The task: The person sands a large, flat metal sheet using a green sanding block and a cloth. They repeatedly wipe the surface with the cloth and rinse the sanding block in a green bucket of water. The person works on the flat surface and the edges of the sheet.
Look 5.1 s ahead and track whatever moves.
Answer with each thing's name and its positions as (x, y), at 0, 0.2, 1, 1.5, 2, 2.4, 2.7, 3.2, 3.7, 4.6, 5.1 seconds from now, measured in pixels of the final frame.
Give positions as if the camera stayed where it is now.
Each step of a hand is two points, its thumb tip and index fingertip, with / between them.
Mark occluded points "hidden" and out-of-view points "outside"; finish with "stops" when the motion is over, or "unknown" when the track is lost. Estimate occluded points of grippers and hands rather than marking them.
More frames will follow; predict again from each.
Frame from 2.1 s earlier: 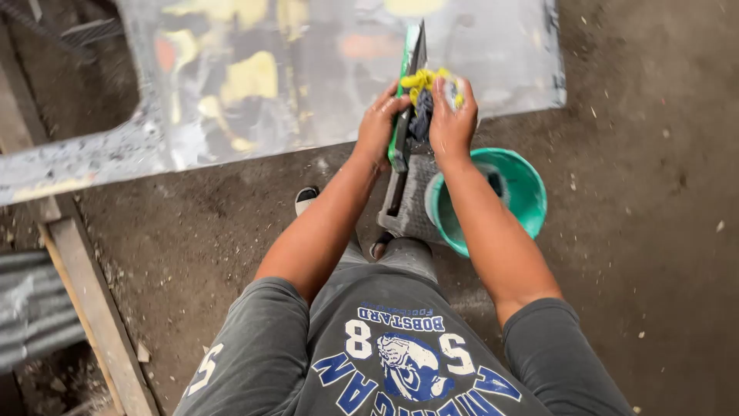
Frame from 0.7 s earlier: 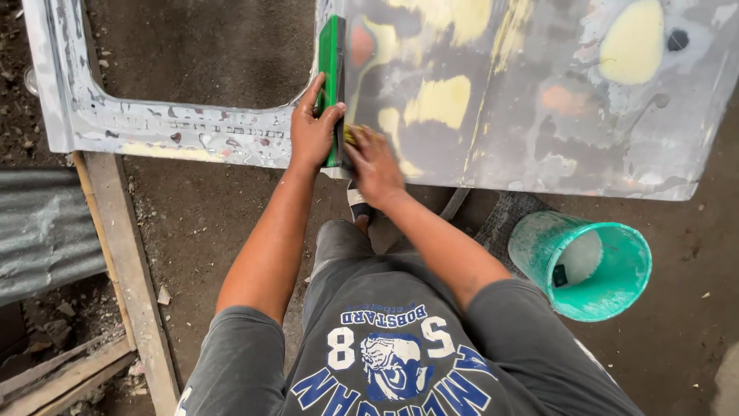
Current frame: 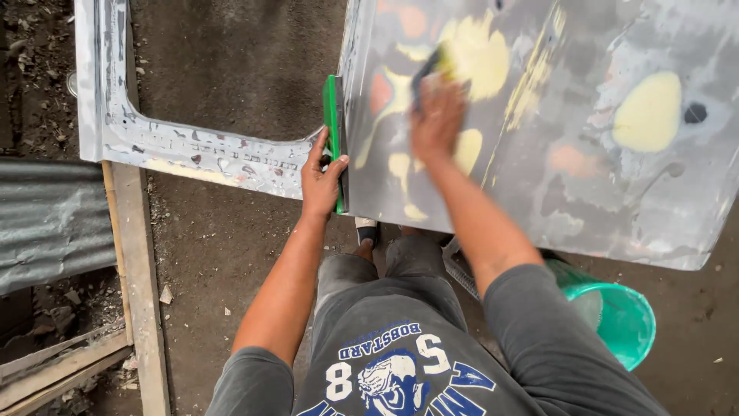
green sanding block: (335, 143) (336, 116) (333, 130) (341, 123) (377, 123) (361, 109) (385, 115) (382, 169) (412, 116) (421, 95) (413, 133)
grey and yellow cloth: (435, 79) (363, 154) outside (390, 152) (507, 8) (388, 39) (460, 96) (431, 137) (504, 98) (505, 96) (511, 69)
left hand: (346, 160)/(327, 128) (349, 133)/(326, 102) (347, 143)/(322, 117) (355, 140)/(331, 108) (389, 145)/(370, 109) (378, 127)/(352, 94) (400, 138)/(388, 98) (393, 192)/(389, 155) (422, 140)/(421, 104) (438, 117)/(428, 78) (427, 146)/(423, 108)
right hand: (413, 110)/(426, 78) (349, 181)/(340, 151) (381, 38)/outside (401, 170)/(394, 156) (493, 24)/(508, 9) (384, 95)/(380, 49) (455, 130)/(457, 97) (422, 180)/(425, 148) (483, 126)/(501, 98) (483, 127)/(501, 99) (498, 96)/(512, 60)

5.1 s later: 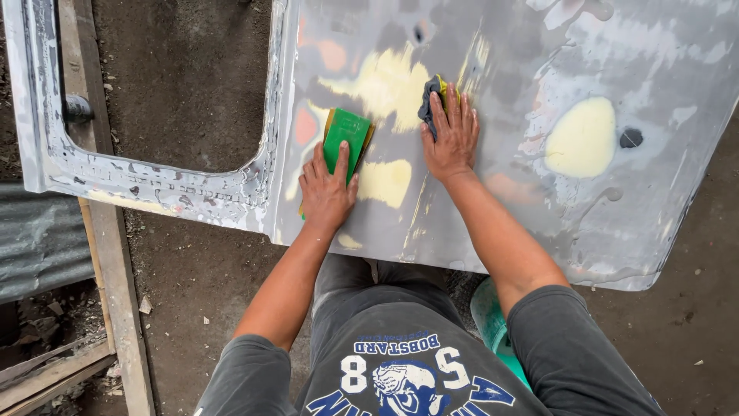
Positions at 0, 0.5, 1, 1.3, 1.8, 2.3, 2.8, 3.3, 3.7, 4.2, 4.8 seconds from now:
green sanding block: (336, 165) (373, 54) (362, 112) (360, 114) (382, 99) (391, 132) (376, 187) (389, 166) (407, 118) (397, 150) (378, 180)
grey and yellow cloth: (435, 101) (437, 100) (433, 86) (433, 86) (435, 84) (454, 107) (451, 108) (466, 119) (459, 127) stops
left hand: (353, 178)/(344, 142) (392, 71)/(382, 24) (379, 127)/(371, 86) (377, 132)/(368, 89) (398, 119)/(392, 76) (406, 147)/(403, 109) (390, 203)/(389, 167) (401, 182)/(400, 142) (424, 134)/(421, 93) (414, 162)/(412, 124) (394, 195)/(391, 157)
right hand: (425, 126)/(436, 92) (424, 123)/(436, 93) (422, 110)/(434, 80) (421, 111)/(432, 83) (427, 107)/(436, 81) (442, 131)/(455, 106) (443, 133)/(451, 108) (443, 143)/(465, 115) (439, 154)/(457, 120) (439, 149)/(456, 116) (436, 157)/(453, 125)

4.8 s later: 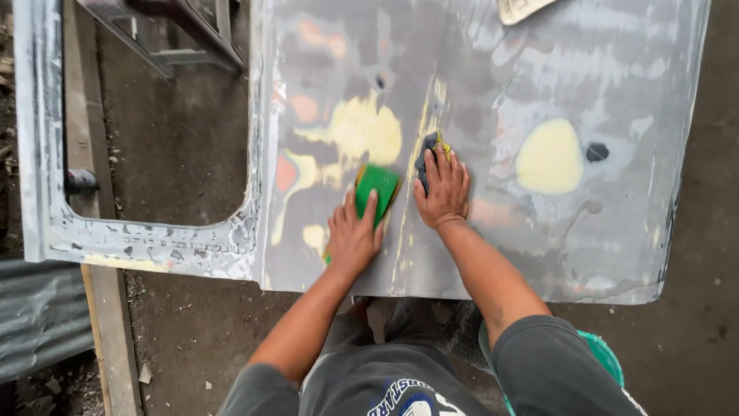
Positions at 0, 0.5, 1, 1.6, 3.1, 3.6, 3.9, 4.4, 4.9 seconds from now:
green sanding block: (363, 215) (368, 226) (379, 175) (384, 160) (365, 240) (377, 191) (381, 182) (373, 238) (381, 164)
left hand: (380, 228)/(372, 192) (385, 237)/(378, 203) (396, 187)/(387, 150) (401, 173)/(392, 136) (382, 247)/(377, 211) (394, 201)/(387, 165) (398, 192)/(391, 156) (387, 252)/(384, 216) (397, 176)/(389, 139)

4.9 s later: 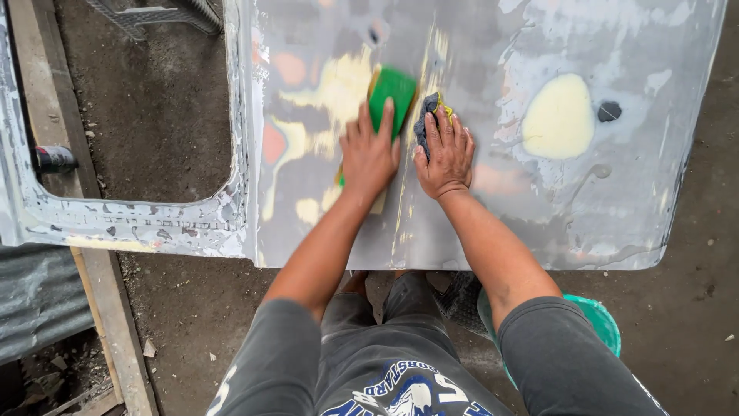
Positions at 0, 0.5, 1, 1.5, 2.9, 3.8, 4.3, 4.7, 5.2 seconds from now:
green sanding block: (379, 129) (384, 104) (376, 169) (369, 217) (357, 195) (359, 108) (347, 167) (348, 168) (355, 105)
left hand: (396, 143)/(387, 100) (404, 118)/(396, 76) (393, 180)/(388, 142) (383, 230)/(380, 195) (372, 215)/(367, 177) (377, 121)/(365, 79) (368, 178)/(356, 141) (366, 179)/(353, 142) (375, 121)/(363, 76)

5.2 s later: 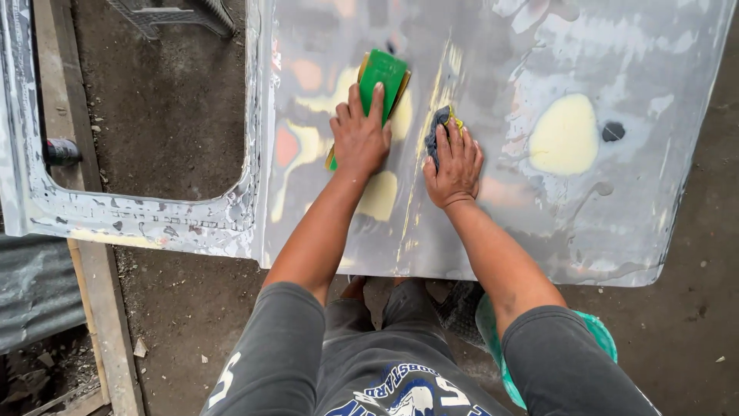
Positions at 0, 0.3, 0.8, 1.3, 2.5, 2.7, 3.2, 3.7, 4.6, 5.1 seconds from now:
green sanding block: (368, 112) (354, 216) (363, 155) (381, 106) (380, 145) (388, 119) (376, 177) (370, 189) stops
left hand: (387, 128)/(377, 84) (370, 224)/(365, 187) (381, 168)/(373, 129) (400, 121)/(392, 79) (398, 157)/(389, 117) (406, 134)/(398, 92) (396, 191)/(385, 157) (390, 206)/(376, 170) (392, 212)/(373, 176) (389, 203)/(381, 169)
right hand: (430, 159)/(442, 125) (429, 160)/(440, 125) (429, 161)/(440, 127) (428, 161)/(439, 126) (430, 162)/(442, 127) (430, 162)/(441, 127) (429, 162)/(442, 128) (427, 163)/(440, 129) (410, 169)/(440, 128) (426, 157)/(439, 128)

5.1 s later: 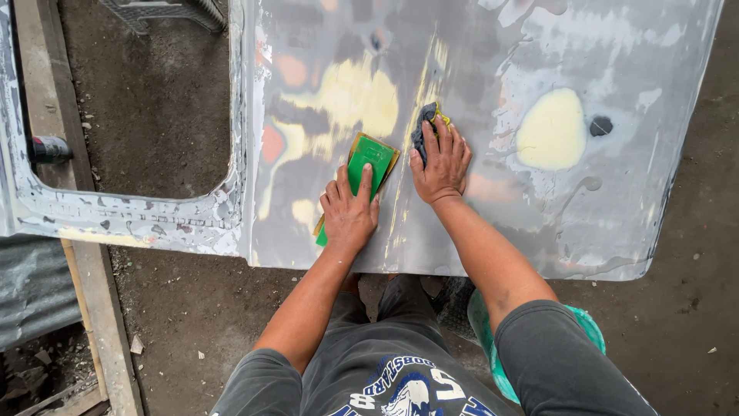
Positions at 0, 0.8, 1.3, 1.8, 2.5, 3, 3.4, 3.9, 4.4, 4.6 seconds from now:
green sanding block: (356, 191) (373, 158) (358, 208) (361, 187) (339, 217) (340, 158) (358, 118) (359, 179) (355, 219) (367, 142)
left hand: (375, 199)/(366, 165) (394, 168)/(391, 130) (375, 222)/(374, 186) (378, 202)/(377, 164) (359, 222)/(357, 186) (362, 169)/(354, 130) (378, 130)/(371, 89) (379, 189)/(373, 153) (375, 226)/(372, 191) (388, 152)/(383, 112)

